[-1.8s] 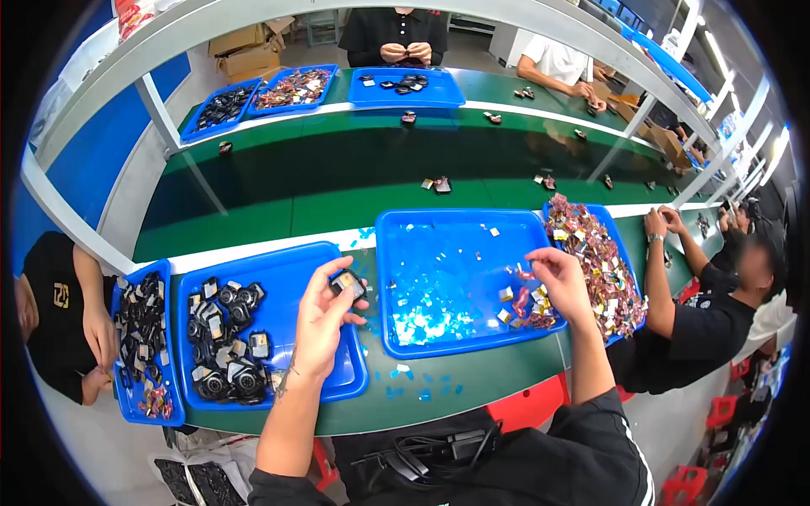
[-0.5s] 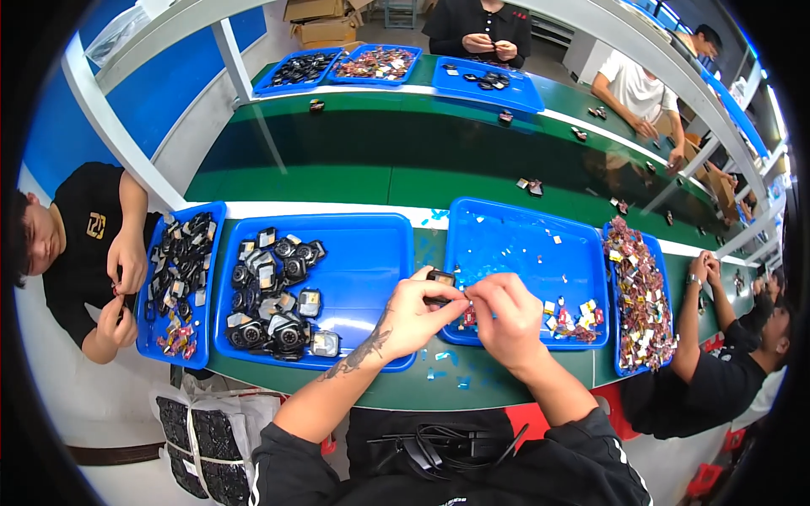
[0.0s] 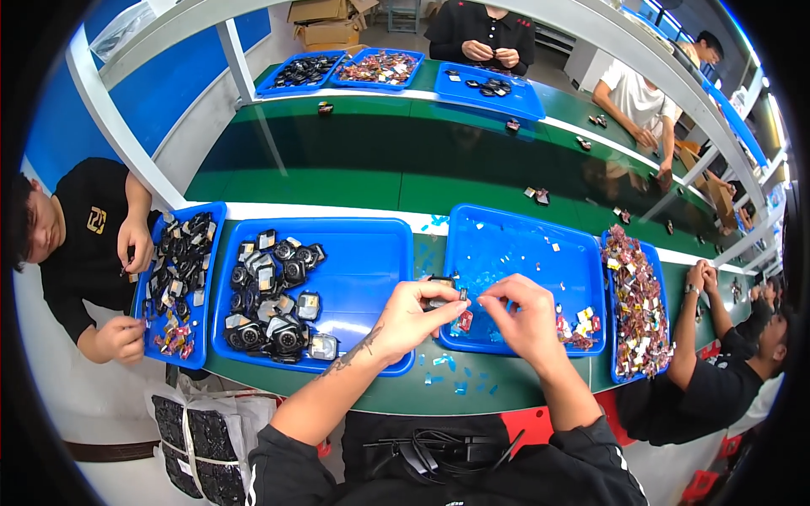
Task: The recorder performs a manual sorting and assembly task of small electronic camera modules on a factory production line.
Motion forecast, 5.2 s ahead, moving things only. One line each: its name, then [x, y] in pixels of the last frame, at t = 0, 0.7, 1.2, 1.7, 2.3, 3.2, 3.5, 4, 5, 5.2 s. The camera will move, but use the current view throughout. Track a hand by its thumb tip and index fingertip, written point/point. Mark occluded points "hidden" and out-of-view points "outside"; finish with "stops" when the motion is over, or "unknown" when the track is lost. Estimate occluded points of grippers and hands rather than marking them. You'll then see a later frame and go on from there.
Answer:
black camera module: [439, 288] [451, 288] [469, 280] [465, 284] [473, 280] [483, 303] [483, 300] [480, 299] [490, 207] [491, 191]
small flex cable with tag: [463, 314] [475, 308] [463, 305] [464, 309] [465, 308] [482, 322] [479, 322] [478, 320] [486, 203] [482, 189]
left hand: [462, 307]/[463, 304] [460, 303]/[468, 281] [454, 305]/[463, 270] [459, 310]/[470, 275] [454, 294]/[463, 264] [466, 322]/[471, 318] [467, 318]/[473, 307] [470, 323]/[479, 292] [358, 298]/[347, 278] [309, 311]/[296, 289]
right hand: [486, 302]/[488, 291] [493, 301]/[493, 292] [472, 300]/[472, 290] [471, 301]/[471, 296] [452, 321]/[468, 303] [491, 314]/[489, 306] [487, 315]/[491, 295] [485, 311]/[496, 281] [496, 216]/[503, 188] [484, 198]/[494, 180]

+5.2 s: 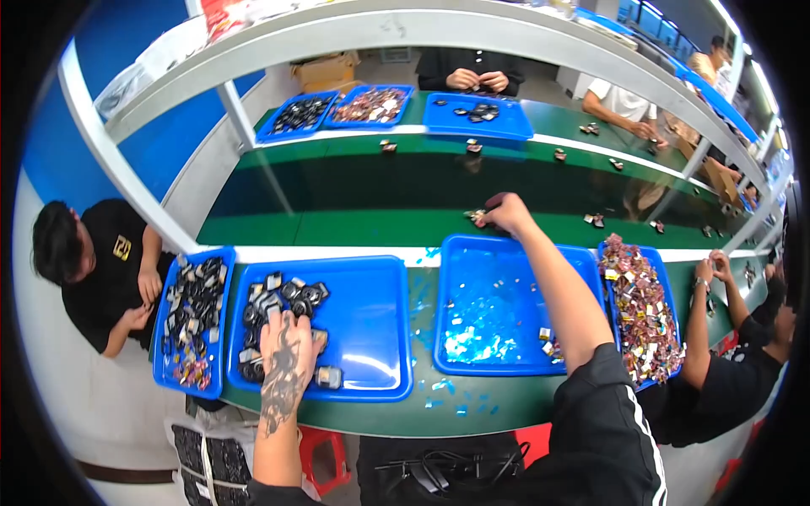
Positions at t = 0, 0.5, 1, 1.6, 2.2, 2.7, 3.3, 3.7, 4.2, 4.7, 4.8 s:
black camera module: [480, 218] [510, 219] stops
black camera module: hidden [321, 339] [446, 311] [439, 307] [427, 303] [459, 321] [457, 309] [456, 312] [458, 313] [457, 311] [454, 307]
small flex cable with tag: [473, 215] [499, 213] [499, 213] [499, 213] hidden hidden hidden hidden hidden hidden hidden
small flex cable with tag: hidden hidden [572, 323] [458, 332] [447, 330] [467, 344] [455, 338] [451, 340] [453, 342] [453, 336] [445, 338]
left hand: [317, 341]/[303, 321] [324, 338]/[315, 326] [443, 306]/[447, 293] [464, 335]/[464, 323] [459, 322]/[461, 318] [463, 343]/[473, 343] [449, 327]/[454, 292] [453, 331]/[458, 299] [458, 332]/[466, 302] [450, 322]/[458, 299] [445, 317]/[453, 294]
right hand: [481, 223]/[490, 203] [564, 284]/[565, 279] [568, 319]/[571, 309] [468, 320]/[471, 317] [489, 316]/[488, 312] [473, 340]/[467, 327] [466, 329]/[462, 315] [466, 328]/[463, 315] [467, 327]/[469, 322] [461, 342]/[474, 327] [455, 350]/[463, 332]

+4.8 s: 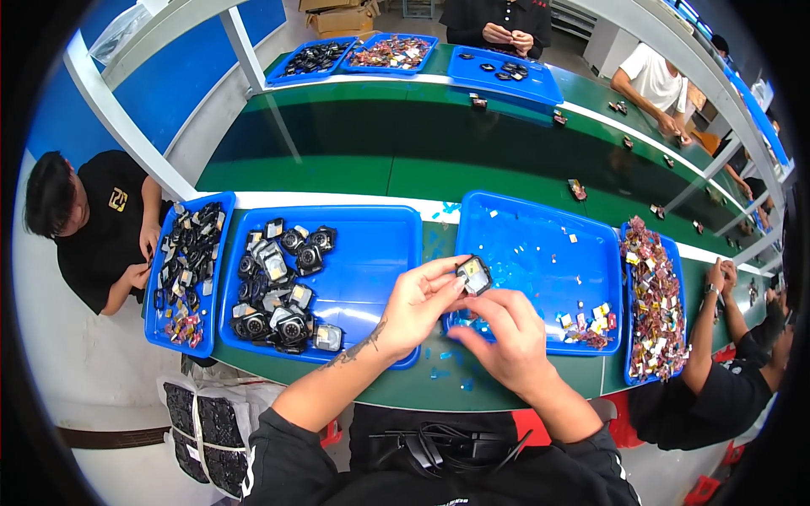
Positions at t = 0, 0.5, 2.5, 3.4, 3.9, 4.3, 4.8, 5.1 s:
black camera module: [473, 275] [474, 284] [526, 180] [582, 180] stops
black camera module: hidden hidden hidden [468, 281] [467, 284] [459, 280] [453, 282] [481, 292]
small flex cable with tag: [461, 309] [482, 314] [517, 174] [560, 177] stops
small flex cable with tag: hidden hidden hidden [567, 304] [492, 305] [482, 306] [502, 300] [488, 313]
left hand: [459, 283]/[468, 258] [469, 307]/[482, 286] [327, 256]/[319, 231] [483, 296]/[491, 271] [486, 313]/[487, 303] [484, 308]/[483, 298] [463, 294]/[466, 263] [476, 314]/[473, 257]
right hand: [467, 322]/[479, 303] [498, 299]/[496, 294] [521, 189]/[540, 174] [567, 303]/[575, 297] [501, 305]/[498, 305] [509, 285]/[505, 266] [510, 287]/[503, 286] [492, 297]/[485, 296]

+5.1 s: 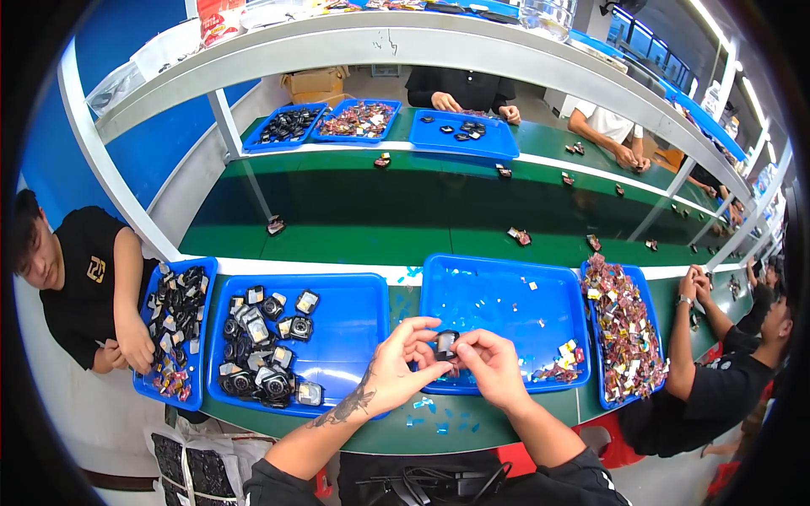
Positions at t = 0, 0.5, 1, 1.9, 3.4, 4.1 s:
black camera module: [447, 345] [441, 332] [451, 340] [455, 345] [446, 345] [430, 346]
small flex cable with tag: [456, 363] [454, 358] [450, 359] [458, 365] [457, 356] [438, 351]
left hand: [443, 365]/[437, 315] [431, 336]/[441, 320] [445, 355]/[450, 328] [441, 354]/[449, 329] [450, 361]/[456, 338] [442, 353]/[428, 310]
right hand: [458, 349]/[452, 349] [471, 350]/[463, 342] [457, 351]/[460, 345] [464, 353]/[477, 345] [462, 359]/[477, 346] [451, 352]/[460, 326]

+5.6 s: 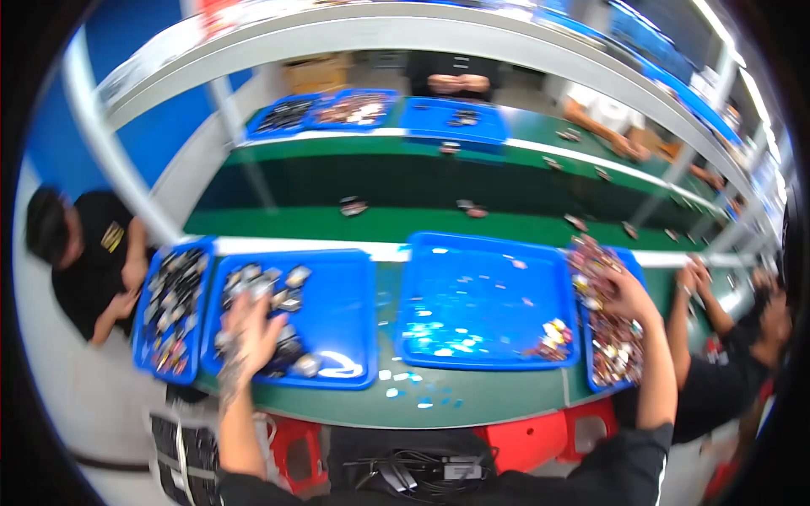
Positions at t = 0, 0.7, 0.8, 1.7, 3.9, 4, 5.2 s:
black camera module: hidden hidden hidden [421, 305] [422, 325] [420, 324] [422, 304]
bunch of flex cables: [602, 281] [619, 273] [619, 272] [519, 308] stops
small flex cable with tag: hidden hidden hidden [523, 312] [450, 341] [449, 341] [427, 331]
left hand: [282, 321]/[264, 296] [318, 301]/[307, 285] [322, 296]/[313, 285] [421, 306]/[422, 295] [440, 345]/[441, 336] [440, 345]/[442, 336] [419, 322]/[418, 278]
right hand: [605, 305]/[596, 277] [634, 292]/[633, 268] [630, 287]/[632, 263] [532, 316]/[532, 308] [453, 328]/[451, 335] [451, 326]/[450, 334] [433, 321]/[430, 310]

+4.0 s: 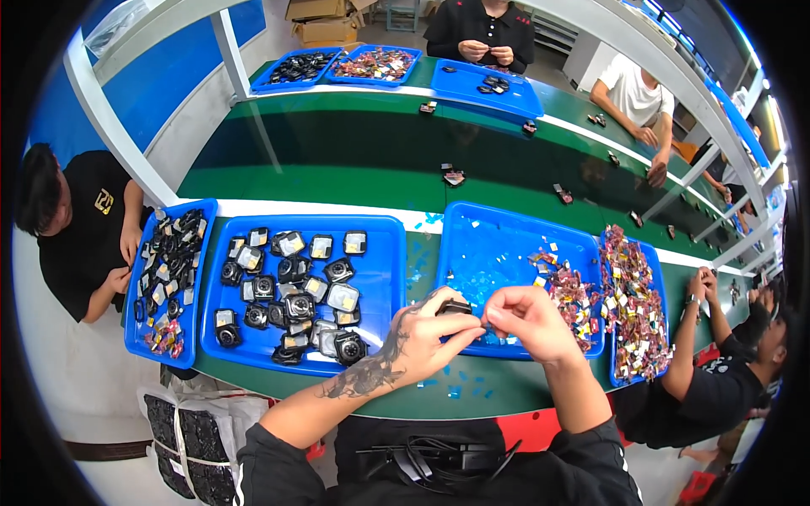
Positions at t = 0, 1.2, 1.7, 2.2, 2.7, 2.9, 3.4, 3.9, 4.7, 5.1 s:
black camera module: [454, 309] [458, 285] [463, 288] [466, 292] [461, 285] [458, 279] [468, 306] [462, 298] [458, 247] [478, 182]
small flex cable with tag: [485, 328] [462, 315] [468, 318] [470, 320] [474, 312] [476, 311] [482, 328] [472, 323] [458, 262] [470, 178]
left hand: [475, 333]/[478, 322] [453, 306]/[453, 256] [457, 315]/[466, 271] [457, 318]/[468, 275] [447, 302]/[452, 263] [444, 303]/[461, 278] [460, 333]/[470, 317] [461, 326]/[472, 301] [404, 306]/[405, 270] [348, 300]/[344, 283]
right hand: [488, 312]/[485, 320] [470, 306]/[468, 294] [468, 307]/[468, 298] [466, 308]/[472, 306] [479, 302]/[485, 285] [481, 315]/[481, 307] [494, 318]/[493, 314] [476, 316]/[489, 296] [478, 244]/[478, 214] [476, 186]/[488, 165]

